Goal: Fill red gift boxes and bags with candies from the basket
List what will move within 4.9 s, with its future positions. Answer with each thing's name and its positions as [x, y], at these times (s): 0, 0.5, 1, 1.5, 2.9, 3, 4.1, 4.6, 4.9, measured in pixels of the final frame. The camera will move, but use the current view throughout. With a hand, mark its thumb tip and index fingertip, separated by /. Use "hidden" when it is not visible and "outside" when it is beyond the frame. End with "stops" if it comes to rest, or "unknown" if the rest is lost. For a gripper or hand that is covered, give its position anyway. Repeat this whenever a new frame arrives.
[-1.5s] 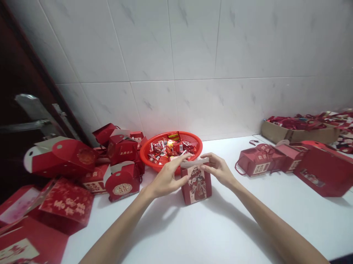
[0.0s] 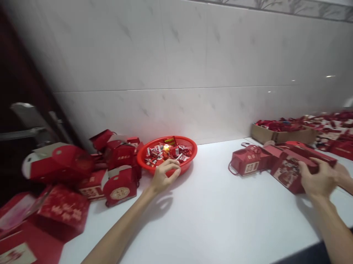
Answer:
red gift bag with couple illustration: [292, 172] [275, 161] stops
small red gift box with rounded flaps: [60, 164] [60, 164] [62, 164] [134, 150] [185, 187] stops
left hand: [179, 169]/[179, 172] [143, 151]/[146, 152] [67, 157]/[53, 150] [125, 158]/[128, 155] [181, 153]/[184, 153] [182, 154]/[185, 153] [184, 152]/[186, 149] [180, 148]/[177, 153] [179, 139]/[180, 145]
right hand: [298, 158]/[302, 155] [211, 181]/[204, 176] [193, 209]/[184, 207] [197, 186]/[193, 181] [207, 173]/[202, 176] [207, 173]/[202, 177] [187, 138]/[191, 140] [191, 136]/[192, 138] [185, 137]/[186, 138]

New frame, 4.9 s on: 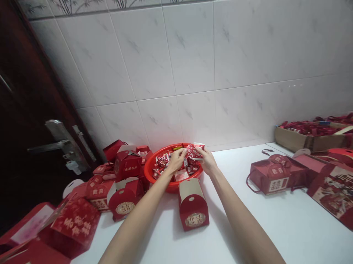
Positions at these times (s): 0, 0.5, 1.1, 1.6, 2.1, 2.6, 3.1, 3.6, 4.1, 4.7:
left hand: [188, 149]/[188, 155] [193, 164]/[195, 166] [191, 173]/[196, 174] [186, 152]/[188, 148] [187, 150]/[187, 146] [189, 151]/[188, 146] [189, 155]/[189, 148] [189, 152]/[188, 148] [189, 149]/[187, 149] [159, 173]/[160, 173]
right hand: [194, 147]/[195, 147] [199, 145]/[201, 147] [201, 146]/[204, 146] [200, 146]/[201, 145] [196, 148]/[197, 147] [194, 150]/[196, 146] [195, 149]/[197, 147] [195, 149]/[198, 147] [195, 149]/[197, 146] [193, 150]/[195, 147]

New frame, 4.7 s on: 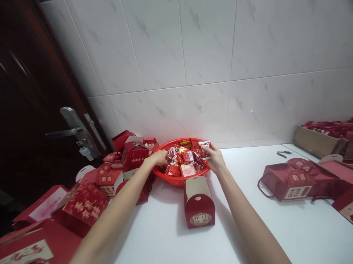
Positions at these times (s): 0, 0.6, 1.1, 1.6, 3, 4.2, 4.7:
red and white candy packets: [204, 150] [203, 149] [203, 150] [202, 150] [197, 147] [188, 150] [193, 148]
dark red candy packet with gold lettering: hidden hidden hidden [164, 151] [170, 146] [181, 159] [182, 156]
left hand: [164, 166]/[166, 166] [165, 154]/[167, 152] [166, 166]/[171, 159] [170, 150]/[170, 145] [176, 145]/[174, 139] [180, 146]/[184, 149] [180, 146]/[183, 149]
right hand: [201, 145]/[203, 143] [200, 146]/[202, 143] [201, 147]/[202, 145] [200, 146]/[201, 144] [192, 145]/[193, 140] [183, 150]/[184, 147] [188, 144]/[188, 142]

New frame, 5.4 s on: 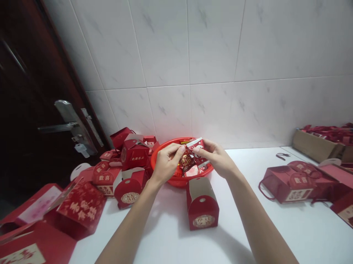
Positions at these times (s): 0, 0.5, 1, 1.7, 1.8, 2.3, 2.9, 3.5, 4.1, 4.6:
red and white candy packets: [197, 150] [197, 153] [201, 151] [203, 152] [204, 151] [204, 151] [207, 149] [207, 148] [208, 148] [211, 148]
dark red candy packet with gold lettering: [186, 161] [185, 163] [188, 164] [190, 164] [189, 164] [190, 164] [191, 164] [193, 168] [194, 170] [196, 171]
left hand: [186, 146]/[189, 150] [185, 149]/[189, 152] [187, 149]/[189, 155] [191, 149]/[190, 157] [192, 149]/[191, 156] [189, 148]/[189, 154] [193, 148]/[192, 155] [195, 153]/[196, 160] [194, 152]/[195, 159] [199, 157]/[200, 157]
right hand: [193, 147]/[189, 145] [197, 153]/[192, 151] [198, 153]/[196, 150] [192, 149]/[196, 147] [194, 151]/[198, 147] [192, 150]/[199, 144] [196, 153]/[203, 146] [195, 157]/[203, 146] [196, 156]/[206, 145] [199, 153]/[207, 146]

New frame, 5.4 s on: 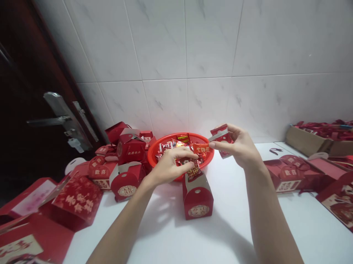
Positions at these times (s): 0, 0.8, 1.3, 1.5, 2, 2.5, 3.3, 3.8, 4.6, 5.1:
small red gift box with rounded flaps: [197, 197] [196, 199] [194, 200] [195, 199] [194, 204] [196, 205] [196, 205] [194, 205] [195, 208] [200, 207]
red and white candy packets: [222, 140] [202, 160] [192, 164] [195, 172] [196, 175] [197, 177] [195, 175] [194, 175] [188, 201] [198, 205]
dark red candy packet with gold lettering: [192, 168] [190, 186] [188, 198] [188, 198] [188, 198] [188, 198] [188, 198] [188, 198] hidden hidden
right hand: [208, 144]/[211, 136] [201, 169]/[203, 164] [182, 164]/[187, 166] [186, 172]/[190, 171] [192, 171]/[195, 173] [199, 181]/[201, 183] [198, 178]/[197, 183] [200, 186]/[199, 177] [204, 188]/[198, 188] [202, 198]/[196, 189]

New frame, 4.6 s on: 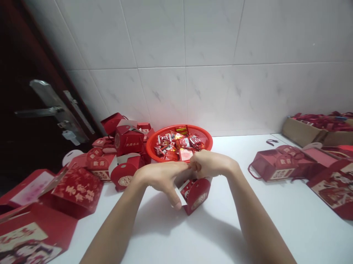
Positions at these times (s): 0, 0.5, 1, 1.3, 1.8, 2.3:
small red gift box with rounded flaps: [195, 194] [199, 193] [199, 190] [199, 189] [199, 190] [203, 193]
red and white candy packets: [189, 188] [199, 190] [199, 190] [199, 190] hidden hidden
left hand: [182, 208]/[194, 180] [187, 204]/[203, 175] [197, 196]/[207, 170] [192, 187]/[201, 165] [191, 180]/[202, 161] [207, 183]/[194, 187]
right hand: [204, 176]/[197, 176] [202, 185]/[196, 177] [211, 194]/[210, 174] [216, 188]/[215, 168] [213, 197]/[205, 175] [211, 184]/[211, 169]

